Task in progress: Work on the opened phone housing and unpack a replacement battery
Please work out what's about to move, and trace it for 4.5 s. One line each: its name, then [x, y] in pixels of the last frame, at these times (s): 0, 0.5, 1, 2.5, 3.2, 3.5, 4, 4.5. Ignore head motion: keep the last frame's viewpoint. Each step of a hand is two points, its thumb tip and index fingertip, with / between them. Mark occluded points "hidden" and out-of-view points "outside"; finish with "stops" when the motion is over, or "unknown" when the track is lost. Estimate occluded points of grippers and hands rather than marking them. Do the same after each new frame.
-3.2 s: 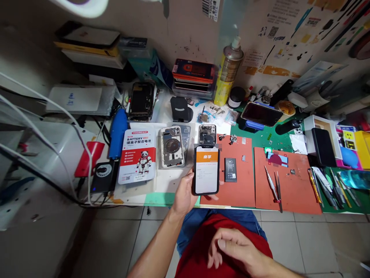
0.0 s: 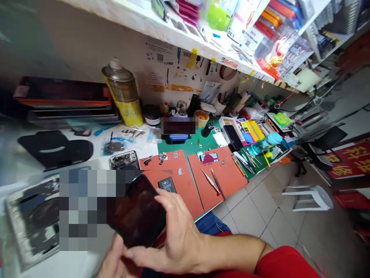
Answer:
black smartphone: [138, 212] [241, 116] hidden [232, 123] [232, 123] [232, 123] hidden hidden
black phone battery: [167, 186] [167, 186] [167, 186] [169, 200] [172, 206] [169, 208] [170, 214] [100, 237]
right hand: [131, 250]/[154, 197] [234, 126]/[240, 117] unknown

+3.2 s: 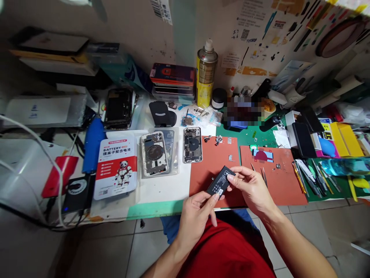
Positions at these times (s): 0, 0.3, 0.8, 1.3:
black phone battery: [220, 183] [219, 183] [218, 189] [173, 180]
left hand: [219, 195]/[220, 202] [219, 196]/[218, 203] [220, 205]/[203, 178] [172, 190]/[162, 169]
right hand: [228, 177]/[227, 173] [229, 181]/[228, 178] [222, 188]/[226, 189] [203, 191]/[203, 182]

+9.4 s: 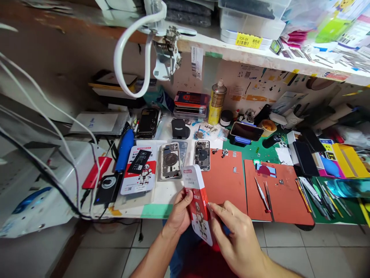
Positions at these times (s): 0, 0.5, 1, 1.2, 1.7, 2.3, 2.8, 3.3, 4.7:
red and white screen assembly tin: [198, 205] [199, 201] [199, 197] [199, 191] [192, 190] [197, 186] [202, 187] [209, 193] [209, 227]
clear plastic wrapper: [198, 205] [198, 201] [199, 197] [199, 191] [192, 189] [197, 186] [202, 186] [187, 195] [186, 212]
right hand: [215, 214]/[203, 207] outside [254, 158]/[251, 158] [210, 184]/[210, 181] [215, 177]/[216, 185] [208, 173]/[207, 176] [215, 173]/[212, 178] [215, 191]/[210, 179] [205, 204]/[209, 210]

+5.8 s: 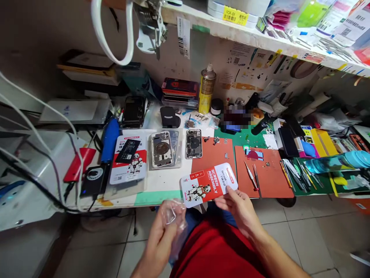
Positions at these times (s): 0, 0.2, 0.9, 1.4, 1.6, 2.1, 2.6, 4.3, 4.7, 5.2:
red and white screen assembly tin: [209, 185] [208, 185] [214, 178] [210, 180] [211, 179] [223, 181] [225, 206] [216, 224] stops
clear plastic wrapper: [217, 213] [224, 216] [301, 203] hidden hidden hidden hidden hidden hidden hidden
right hand: [226, 186]/[220, 192] [236, 201]/[220, 201] [295, 189]/[294, 191] unknown

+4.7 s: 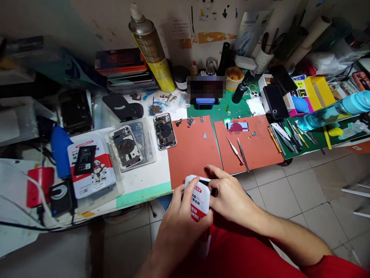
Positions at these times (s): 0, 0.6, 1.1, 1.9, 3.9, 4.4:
red and white screen assembly tin: [198, 212] [196, 214] [194, 216] [174, 176] hidden hidden
black replacement screen: hidden [212, 199] [214, 204] [234, 182] hidden hidden
left hand: [202, 208]/[197, 179] [206, 207]/[196, 179] [203, 207]/[192, 178] [185, 158]/[168, 143] unknown
right hand: [208, 195]/[206, 199] [216, 189]/[228, 194] [219, 188]/[232, 195] [245, 159]/[257, 171] unknown

